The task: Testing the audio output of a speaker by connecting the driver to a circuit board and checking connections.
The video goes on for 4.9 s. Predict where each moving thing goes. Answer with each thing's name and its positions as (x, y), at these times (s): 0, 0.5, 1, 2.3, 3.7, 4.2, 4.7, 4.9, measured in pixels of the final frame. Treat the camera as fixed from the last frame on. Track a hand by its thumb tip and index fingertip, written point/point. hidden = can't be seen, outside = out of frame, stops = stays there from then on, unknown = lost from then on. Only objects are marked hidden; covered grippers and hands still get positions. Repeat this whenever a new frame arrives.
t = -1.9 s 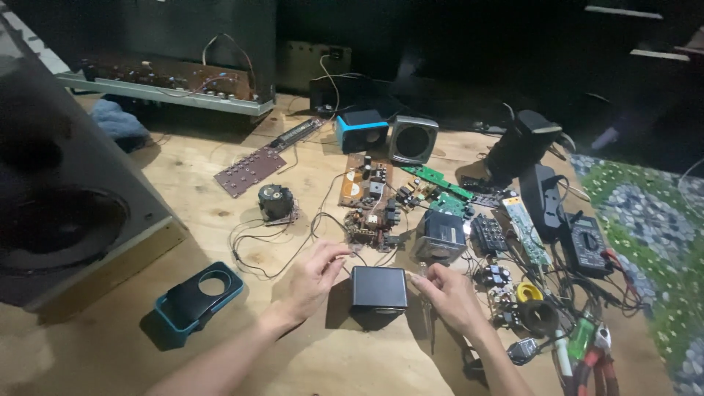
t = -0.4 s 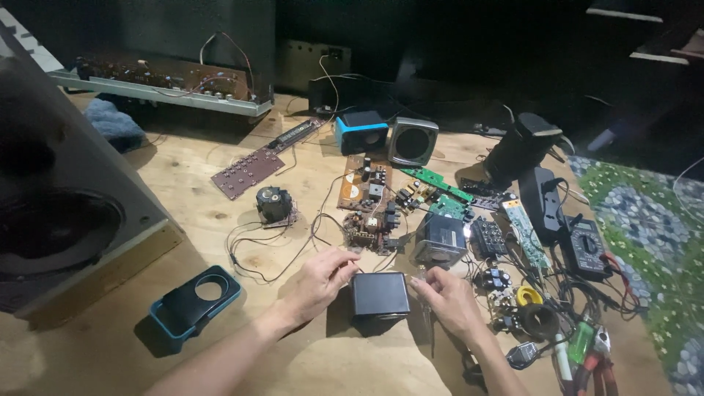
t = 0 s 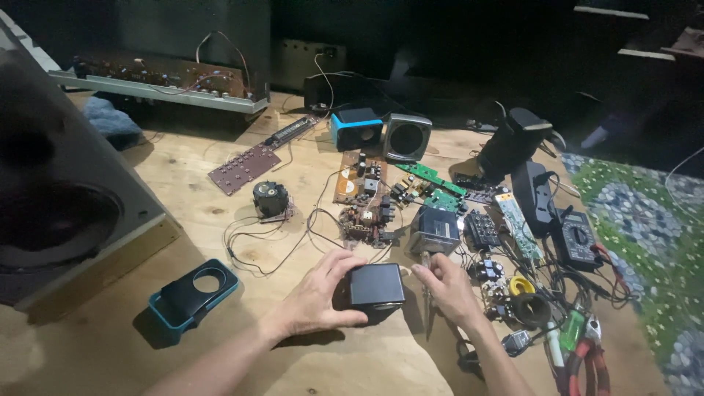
thin clear-handled screwdriver: (427, 297) (475, 248) (437, 243) (432, 246) (418, 249) (416, 244) stops
left hand: (364, 318)/(364, 261) (364, 266)/(369, 255) (359, 265)/(365, 258) (361, 257)/(369, 252) (359, 263)/(365, 258) stops
right hand: (418, 269)/(427, 280) (484, 226)/(478, 231) (437, 240)/(443, 224) (425, 243)/(428, 228) (420, 224)/(428, 232) (412, 235)/(421, 223) (425, 237)/(426, 215) (418, 229)/(420, 213)

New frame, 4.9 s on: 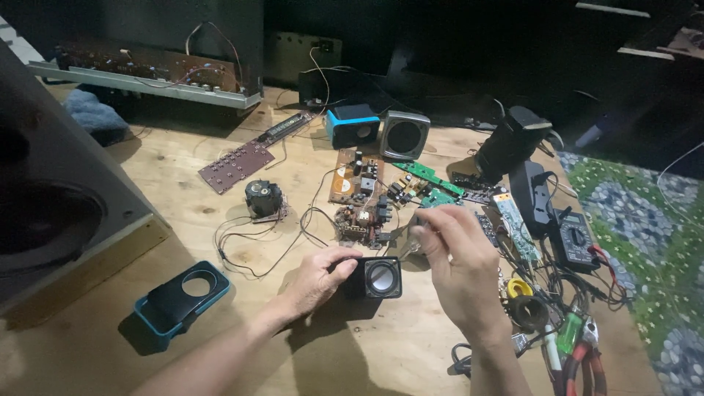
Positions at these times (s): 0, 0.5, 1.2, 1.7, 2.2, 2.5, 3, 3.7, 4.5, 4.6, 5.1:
thin clear-handled screwdriver: (414, 244) (414, 243) (414, 244) (413, 244) (394, 244) (393, 245) (391, 246) (386, 250) stops
right hand: (415, 230)/(417, 213) (420, 238)/(419, 205) (418, 237)/(415, 207) (417, 241)/(416, 201) (400, 246)/(407, 216) (395, 245)/(400, 221) (393, 245)/(399, 223) (384, 246)/(379, 243) (393, 235)/(397, 240) (392, 236)/(396, 238) (385, 248)/(385, 240)

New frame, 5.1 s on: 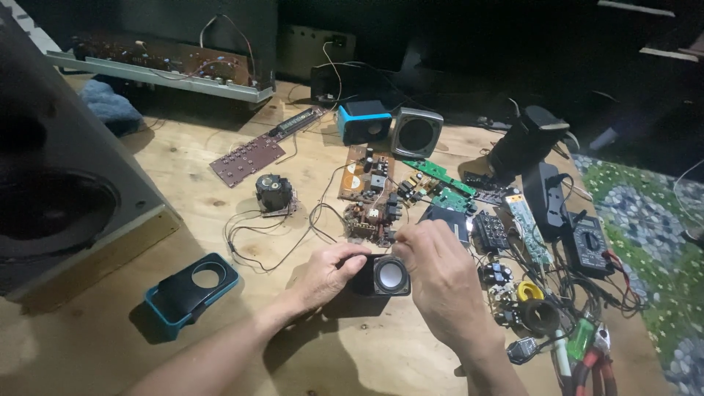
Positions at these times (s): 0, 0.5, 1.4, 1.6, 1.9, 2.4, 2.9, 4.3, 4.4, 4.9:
right hand: (396, 247)/(396, 239) (392, 250)/(397, 249) (405, 252)/(407, 233) (390, 244)/(398, 238) (401, 249)/(402, 228) (392, 240)/(396, 222) (395, 257)/(392, 229) (399, 260)/(396, 222) (401, 254)/(400, 220) (404, 254)/(406, 231)

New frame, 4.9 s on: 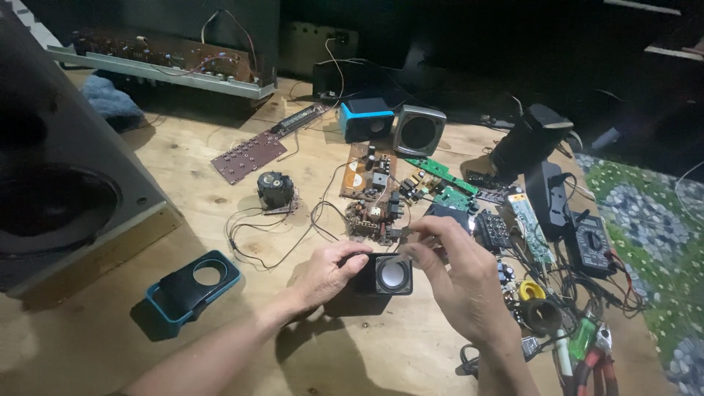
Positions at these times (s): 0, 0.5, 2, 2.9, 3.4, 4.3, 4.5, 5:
thin clear-handled screwdriver: (409, 249) (400, 269) (397, 267) (395, 278) (381, 295) (401, 278) stops
right hand: (408, 252)/(410, 229) (399, 266)/(398, 251) (396, 261)/(397, 242) (398, 267)/(399, 269) (389, 290)/(403, 321) (402, 279)/(403, 263) (393, 276)/(394, 263) (399, 280)/(394, 256)

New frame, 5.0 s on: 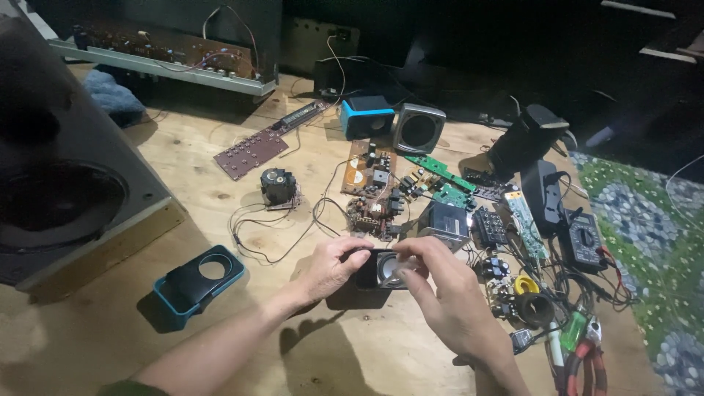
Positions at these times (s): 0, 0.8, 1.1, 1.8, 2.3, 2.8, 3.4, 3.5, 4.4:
thin clear-handled screwdriver: (400, 270) (400, 268) (429, 247) (425, 247) (418, 247) (413, 255) (419, 250) (421, 248) (420, 244)
right hand: (401, 274)/(396, 251) (391, 272)/(395, 264) (420, 253)/(421, 241) (409, 250)/(414, 241) (401, 250)/(412, 240) (396, 259)/(405, 249) (402, 255)/(406, 242) (407, 255)/(410, 229) (409, 251)/(412, 222)

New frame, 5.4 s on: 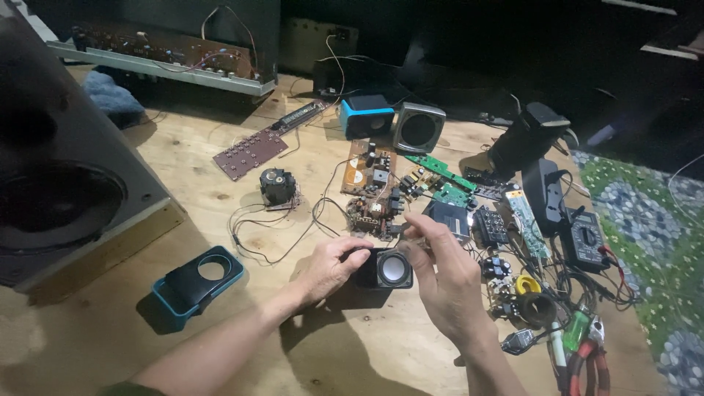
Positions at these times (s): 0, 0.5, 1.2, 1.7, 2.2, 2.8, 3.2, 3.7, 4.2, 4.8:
thin clear-handled screwdriver: (417, 241) (405, 265) (404, 267) (403, 266) (403, 267) (397, 271) (396, 276) (397, 276) (402, 270) (403, 272)
right hand: (404, 249)/(408, 214) (406, 265)/(402, 233) (404, 266)/(399, 235) (406, 267)/(403, 235) (407, 267)/(402, 235) (399, 272)/(392, 246) (395, 267)/(393, 260) (408, 288)/(382, 257) (393, 275)/(397, 237) (384, 278)/(407, 276)

